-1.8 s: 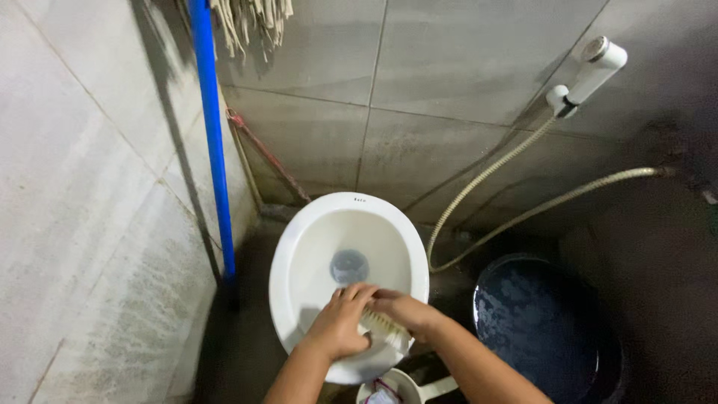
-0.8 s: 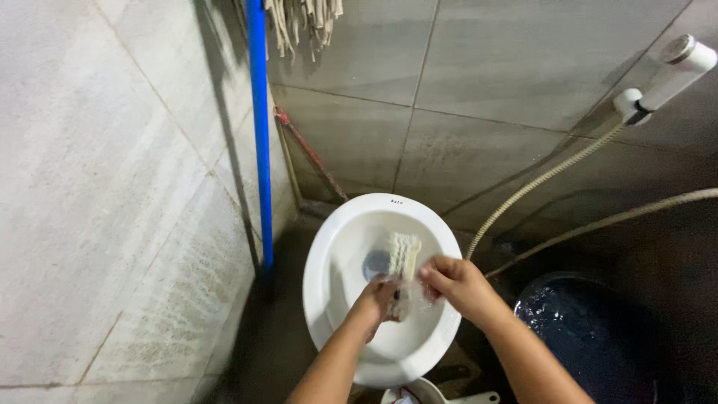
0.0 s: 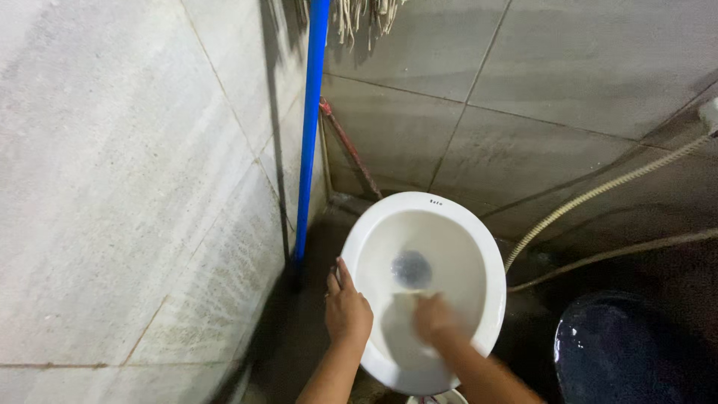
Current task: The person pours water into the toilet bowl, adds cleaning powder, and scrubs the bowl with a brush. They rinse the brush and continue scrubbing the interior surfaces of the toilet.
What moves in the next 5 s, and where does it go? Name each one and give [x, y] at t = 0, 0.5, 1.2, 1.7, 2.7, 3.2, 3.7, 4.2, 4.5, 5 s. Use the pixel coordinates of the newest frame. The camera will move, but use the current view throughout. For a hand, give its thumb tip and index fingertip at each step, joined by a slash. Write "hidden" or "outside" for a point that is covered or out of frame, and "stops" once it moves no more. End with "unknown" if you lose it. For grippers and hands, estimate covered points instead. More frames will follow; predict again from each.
cream scrub brush with white bristles: [413, 305] [388, 312] [494, 283] [494, 283] [344, 258] [343, 235] [356, 218] [492, 232] [455, 299] [441, 235]
left hand: [358, 293]/[332, 258] [356, 284]/[331, 272] [360, 298]/[330, 270] [360, 296]/[330, 275] [315, 272]/[296, 260] [347, 286]/[328, 255] [347, 280]/[329, 252] [355, 275]/[333, 256] [355, 267]/[336, 262] [357, 266]/[339, 261]
right hand: [411, 313]/[417, 290] [395, 322]/[398, 309] [477, 317]/[472, 287] [483, 319]/[474, 292] [359, 272]/[354, 262] [358, 233]/[357, 225] [363, 220]/[373, 212] [490, 249]/[480, 228] [459, 304]/[451, 298] [443, 248]/[427, 238]

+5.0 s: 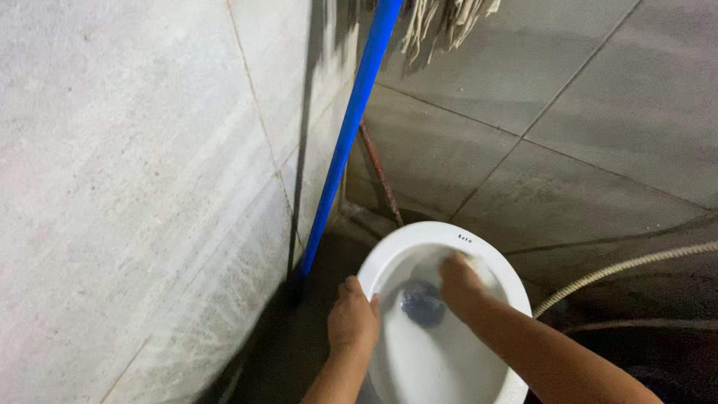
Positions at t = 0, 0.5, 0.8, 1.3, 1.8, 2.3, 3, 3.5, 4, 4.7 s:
cream scrub brush with white bristles: [471, 269] [444, 255] [396, 361] [450, 378] [491, 380] [529, 345] [438, 400] [450, 382] [416, 335] [392, 365]
left hand: [376, 294]/[355, 285] [376, 292]/[353, 283] [375, 287]/[354, 287] [373, 308]/[348, 277] [377, 335]/[345, 296] [376, 336]/[344, 298] [375, 334]/[344, 297] [376, 319]/[345, 300] [374, 312]/[348, 303] [355, 299]/[351, 286]
right hand: [472, 284]/[454, 270] [457, 291]/[455, 280] [414, 377]/[412, 369] [448, 395]/[445, 375] outside/[469, 366] [512, 394]/[501, 346] outside/[450, 403] [458, 395]/[449, 370] [408, 348]/[407, 325] [403, 392]/[389, 357]

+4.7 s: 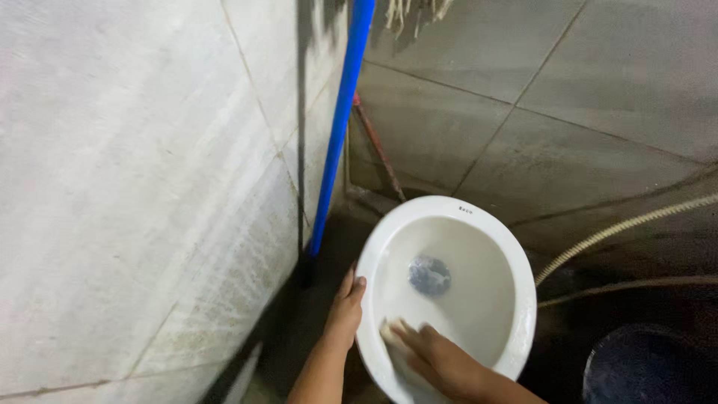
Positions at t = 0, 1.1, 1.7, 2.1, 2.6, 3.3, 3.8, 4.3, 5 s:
cream scrub brush with white bristles: [399, 336] [497, 208] [496, 203] [477, 307] [485, 262] [424, 239] [472, 310] [505, 302] [470, 326]
left hand: [360, 277]/[356, 266] [375, 284]/[347, 266] [374, 283]/[349, 269] [372, 279]/[350, 269] [372, 280]/[350, 270] [365, 275]/[353, 265] [376, 279]/[349, 262] [376, 282]/[350, 262] [376, 295]/[348, 261]
right hand: [411, 360]/[396, 329] [485, 223]/[492, 216] [489, 216]/[502, 204] [467, 320]/[473, 314] [493, 269]/[484, 247] [417, 241]/[410, 250] [453, 319]/[451, 304] [493, 332]/[482, 306] [466, 353]/[456, 333]

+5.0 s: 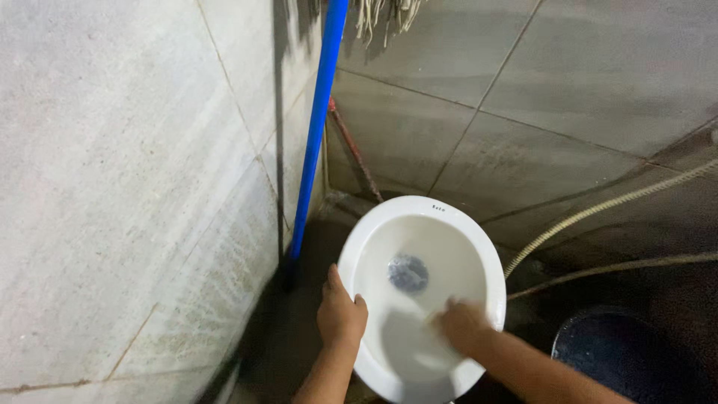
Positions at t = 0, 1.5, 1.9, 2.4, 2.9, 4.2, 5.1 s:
cream scrub brush with white bristles: [451, 321] [503, 319] [522, 356] [455, 339] [449, 334] [413, 329] [469, 372]
white and pink cleaning powder sachet: hidden outside outside outside outside hidden [502, 356]
left hand: [358, 294]/[330, 263] [370, 327]/[336, 317] [406, 357]/[400, 328] [469, 341]/[458, 319] [446, 318]/[459, 316] [411, 311]/[419, 314] [497, 376]/[489, 340]
right hand: [447, 347]/[438, 329] [500, 344]/[495, 320] [532, 347]/[532, 336] [471, 343]/[464, 315] [478, 379]/[472, 383] [421, 388]/[420, 377] [499, 335]/[492, 335]

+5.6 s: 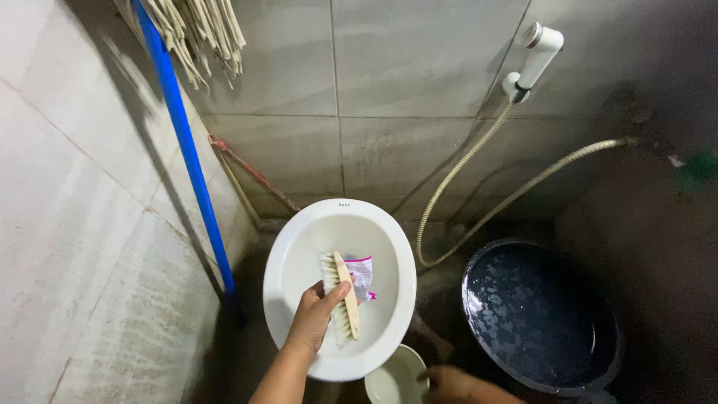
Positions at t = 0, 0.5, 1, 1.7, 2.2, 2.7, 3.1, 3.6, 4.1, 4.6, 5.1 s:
cream scrub brush with white bristles: [340, 296] [341, 295] [339, 289] [473, 282] outside outside outside outside [647, 327] [376, 267] [270, 312]
cream plastic water dipper: [397, 378] [413, 385] [477, 234] [546, 301] [515, 310] stops
white and pink cleaning powder sachet: [359, 279] [358, 277] [356, 270] [520, 267] outside outside outside outside outside [406, 248] [283, 286]
red plastic water dipper: hidden hidden hidden hidden outside outside outside outside outside [601, 256] [456, 197]
left hand: [347, 287]/[352, 282] [347, 283]/[349, 282] [343, 276]/[344, 273] [488, 275]/[476, 271] outside outside outside outside [686, 327]/[659, 316] [389, 257]/[387, 253] [274, 296]/[280, 290]
right hand: [424, 368]/[426, 366] [443, 397]/[427, 386] [545, 286]/[508, 261] [518, 290]/[520, 275] [703, 388]/[701, 377] outside outside outside outside [596, 282]/[585, 266] [448, 219]/[450, 221]

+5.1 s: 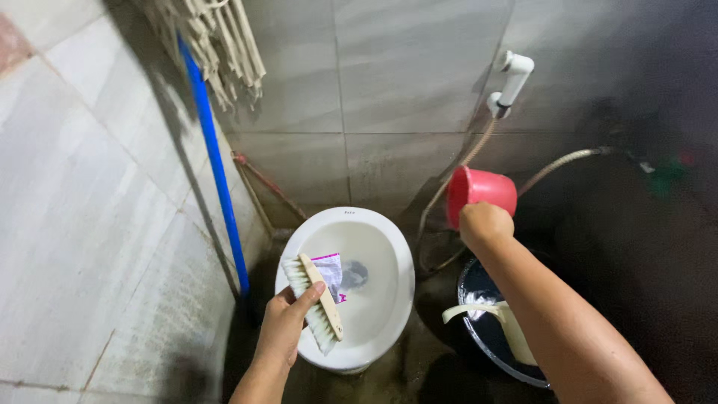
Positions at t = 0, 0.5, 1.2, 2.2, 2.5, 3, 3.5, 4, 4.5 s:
cream scrub brush with white bristles: [314, 302] [318, 312] [315, 323] [386, 344] [366, 330] [360, 326] [367, 344] [375, 365] [377, 365]
white and pink cleaning powder sachet: [329, 276] [334, 288] [344, 299] [412, 319] [426, 332] [413, 356] [412, 356] [421, 352] [421, 348]
red plastic water dipper: [481, 198] [426, 201] [412, 389] [374, 377] stops
left hand: [319, 287]/[321, 283] [323, 296]/[326, 293] [318, 304]/[332, 299] [380, 324]/[399, 321] [370, 317]/[373, 315] [367, 313]/[368, 309] [379, 336]/[376, 328] [390, 363]/[386, 343] [390, 368]/[385, 355]
right hand: [471, 224]/[473, 226] [463, 244]/[457, 218] [472, 402]/[462, 397] [420, 354]/[403, 342] [434, 353]/[428, 335] [434, 369]/[428, 354] [433, 367]/[425, 350] [433, 357]/[426, 347] [430, 360]/[426, 344]

